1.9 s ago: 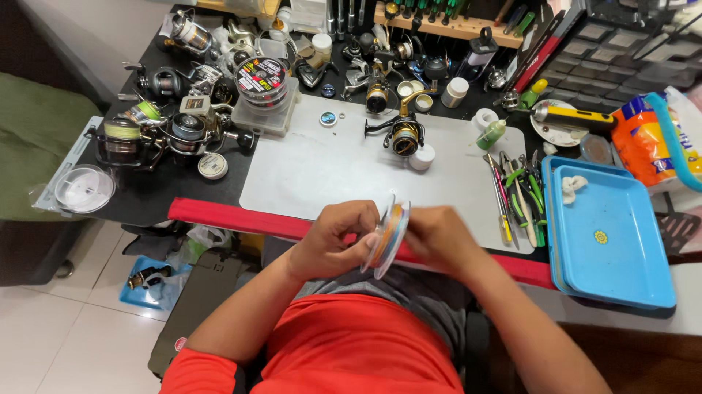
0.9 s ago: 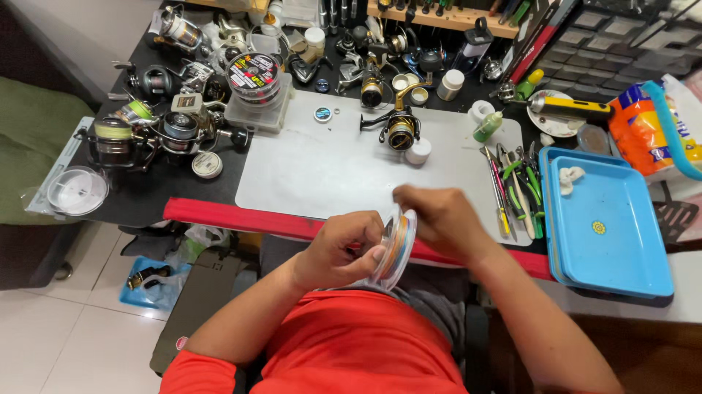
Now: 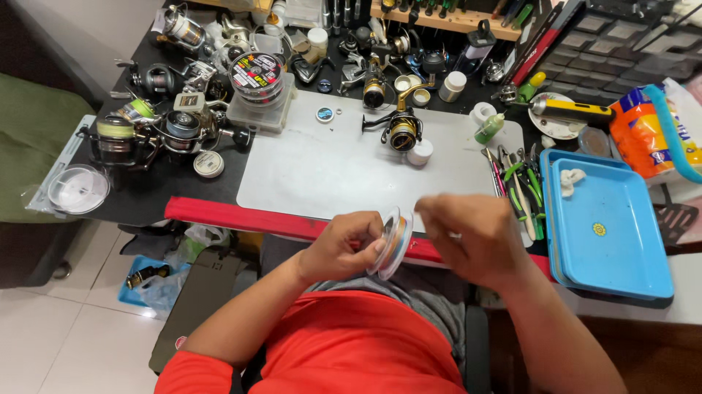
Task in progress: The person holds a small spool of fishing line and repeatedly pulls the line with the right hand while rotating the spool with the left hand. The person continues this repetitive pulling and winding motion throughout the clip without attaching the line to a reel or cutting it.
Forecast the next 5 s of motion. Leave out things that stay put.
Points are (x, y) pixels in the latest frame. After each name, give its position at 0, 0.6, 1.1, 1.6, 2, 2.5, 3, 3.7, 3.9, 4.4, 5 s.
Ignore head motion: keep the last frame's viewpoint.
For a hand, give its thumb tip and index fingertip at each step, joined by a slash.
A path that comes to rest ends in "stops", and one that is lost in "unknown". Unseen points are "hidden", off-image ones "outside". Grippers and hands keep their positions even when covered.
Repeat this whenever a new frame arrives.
clear spool of multicolored fishing line: (392, 244) (399, 258) (392, 256) (388, 254) (383, 228) (378, 228) (377, 231) (395, 281) (373, 257) (372, 272) (375, 246)
left hand: (386, 243)/(374, 248) (392, 258)/(380, 262) (383, 254)/(371, 258) (377, 253)/(368, 258) (375, 229)/(365, 237) (370, 229)/(359, 235) (368, 231)/(359, 237) (382, 282)/(370, 284) (360, 261)/(347, 261) (359, 276)/(350, 276) (366, 248)/(355, 253)
right hand: (423, 223)/(419, 218) (416, 202)/(414, 204) (420, 200)/(411, 201) (416, 212)/(409, 208) (389, 287)/(384, 281) (387, 294)/(382, 292) (366, 301)/(371, 304) (421, 230)/(415, 231) (367, 281)/(354, 282) (367, 280)/(372, 278) (362, 312)/(372, 317)

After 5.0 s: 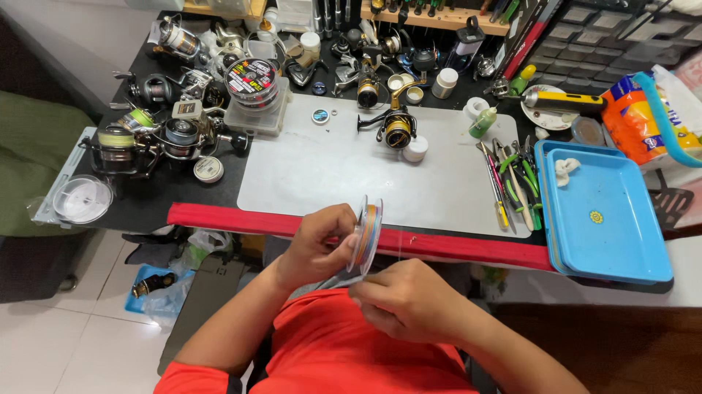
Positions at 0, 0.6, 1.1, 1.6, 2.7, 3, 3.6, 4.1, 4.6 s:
clear spool of multicolored fishing line: (367, 236) (375, 246) (372, 234) (373, 235) (380, 248) (370, 249) (375, 231) stops
left hand: (358, 238)/(348, 244) (367, 246)/(355, 252) (363, 234)/(351, 241) (364, 235)/(352, 242) (370, 248)/(359, 255) (357, 252)/(344, 255) (364, 233)/(353, 239) stops
right hand: (355, 301)/(366, 305) (383, 294)/(378, 294) (374, 301)/(371, 301) (375, 294)/(370, 293) (398, 267)/(395, 266) (371, 277)/(364, 276) (376, 301)/(378, 307) (369, 299)/(371, 302) (375, 304)/(382, 314)

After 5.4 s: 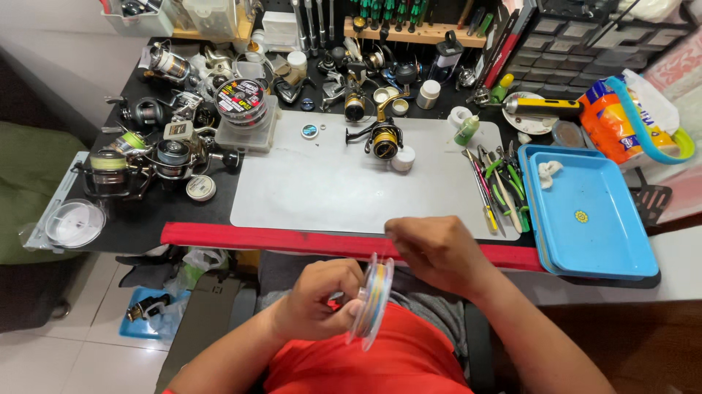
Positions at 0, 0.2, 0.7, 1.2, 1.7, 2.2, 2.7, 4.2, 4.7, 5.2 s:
clear spool of multicolored fishing line: (373, 301) (358, 243) (361, 243) (353, 247) (354, 255) (365, 247) (357, 239) (360, 243) (360, 239) (361, 246)
left hand: (359, 304)/(352, 304) (348, 244)/(335, 252) (350, 243)/(336, 252) (344, 248)/(331, 254) (343, 259)/(330, 265) (353, 249)/(340, 256) (346, 241)/(338, 246) (348, 246)/(336, 254) (351, 241)/(337, 249) (351, 248)/(338, 255)
right hand: (394, 240)/(388, 233) (364, 307)/(373, 318) (359, 301)/(373, 309) (360, 297)/(366, 305) (366, 300)/(378, 310) (360, 303)/(365, 307) (356, 304)/(353, 301) (362, 318)/(378, 334) (363, 312)/(369, 318) (362, 323)/(369, 327)

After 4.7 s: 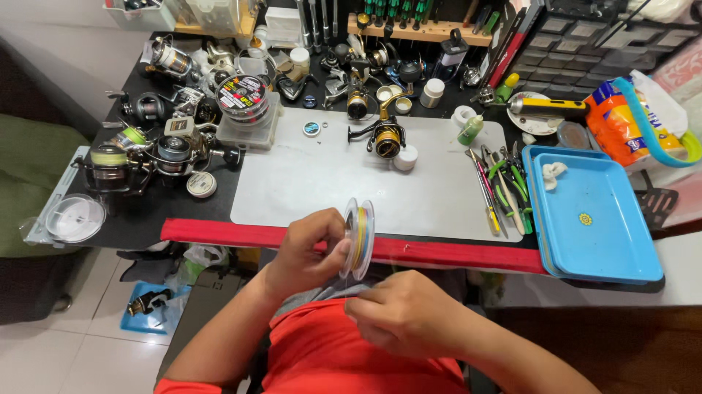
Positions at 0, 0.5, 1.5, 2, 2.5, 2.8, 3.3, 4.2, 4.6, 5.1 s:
clear spool of multicolored fishing line: (359, 239) (359, 245) (361, 245) (360, 249) (358, 247) (366, 308) (366, 309) (368, 311) (379, 313) (373, 313)
left hand: (349, 241)/(335, 248) (349, 248)/(336, 255) (349, 247)/(337, 254) (351, 252)/(337, 259) (348, 249)/(334, 257) (351, 313)/(343, 309) (353, 315)/(344, 311) (357, 314)/(348, 312) (368, 314)/(355, 316) (362, 317)/(353, 314)
right hand: (360, 313)/(366, 318) (360, 324)/(366, 328) (355, 324)/(361, 328) (371, 321)/(379, 335) (369, 325)/(372, 333) (386, 261)/(386, 255) (379, 270)/(374, 259) (387, 267)/(385, 262) (403, 254)/(400, 250) (395, 248)/(395, 248)

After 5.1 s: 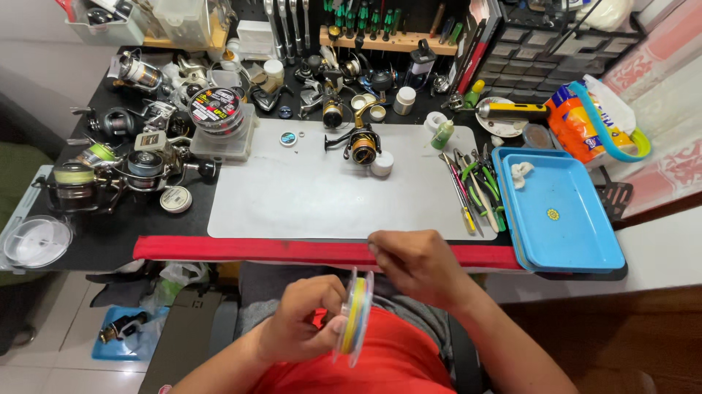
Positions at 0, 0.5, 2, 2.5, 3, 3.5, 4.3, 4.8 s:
clear spool of multicolored fishing line: (354, 316) (349, 320) (347, 309) (343, 291) (334, 290) (338, 289) (352, 299) (351, 308)
left hand: (343, 321)/(334, 320) (335, 323)/(329, 324) (332, 316)/(326, 313) (335, 298)/(323, 300) (324, 296)/(315, 298) (326, 294)/(315, 299) (343, 300)/(331, 306) (340, 308)/(329, 315)
right hand: (373, 251)/(373, 252) (367, 262)/(366, 260) (351, 282)/(347, 273) (347, 287)/(351, 284) (349, 283)/(354, 281) (343, 291)/(343, 287) (385, 270)/(375, 271) (380, 263)/(375, 264)

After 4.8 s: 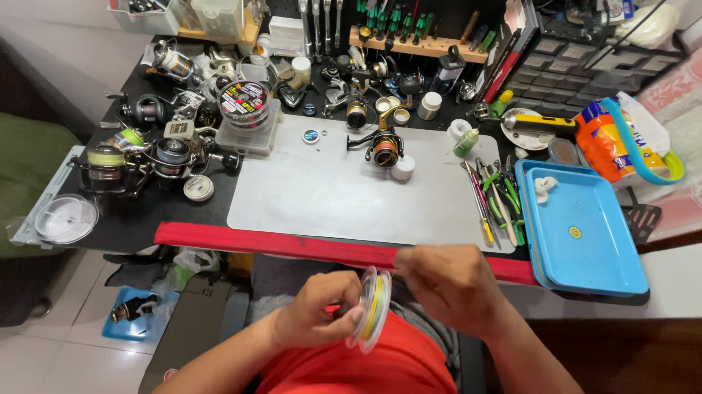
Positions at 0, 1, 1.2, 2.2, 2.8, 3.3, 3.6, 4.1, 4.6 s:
clear spool of multicolored fishing line: (372, 310) (383, 289) (369, 283) (357, 271) (373, 271) (379, 277) (375, 276) (381, 288) (370, 283)
left hand: (361, 309)/(349, 314) (373, 290)/(360, 295) (359, 285)/(347, 286) (349, 272)/(334, 278) (366, 273)/(354, 279) (370, 279)/(358, 285) (364, 276)/(348, 283) (371, 291)/(360, 295) (360, 287)/(348, 291)
right hand: (405, 267)/(400, 268) (412, 256)/(408, 256) (371, 286)/(362, 278) (352, 331)/(359, 334) (387, 329)/(383, 328) (400, 316)/(392, 316) (367, 304)/(362, 303) (380, 285)/(393, 291) (363, 301)/(358, 302)

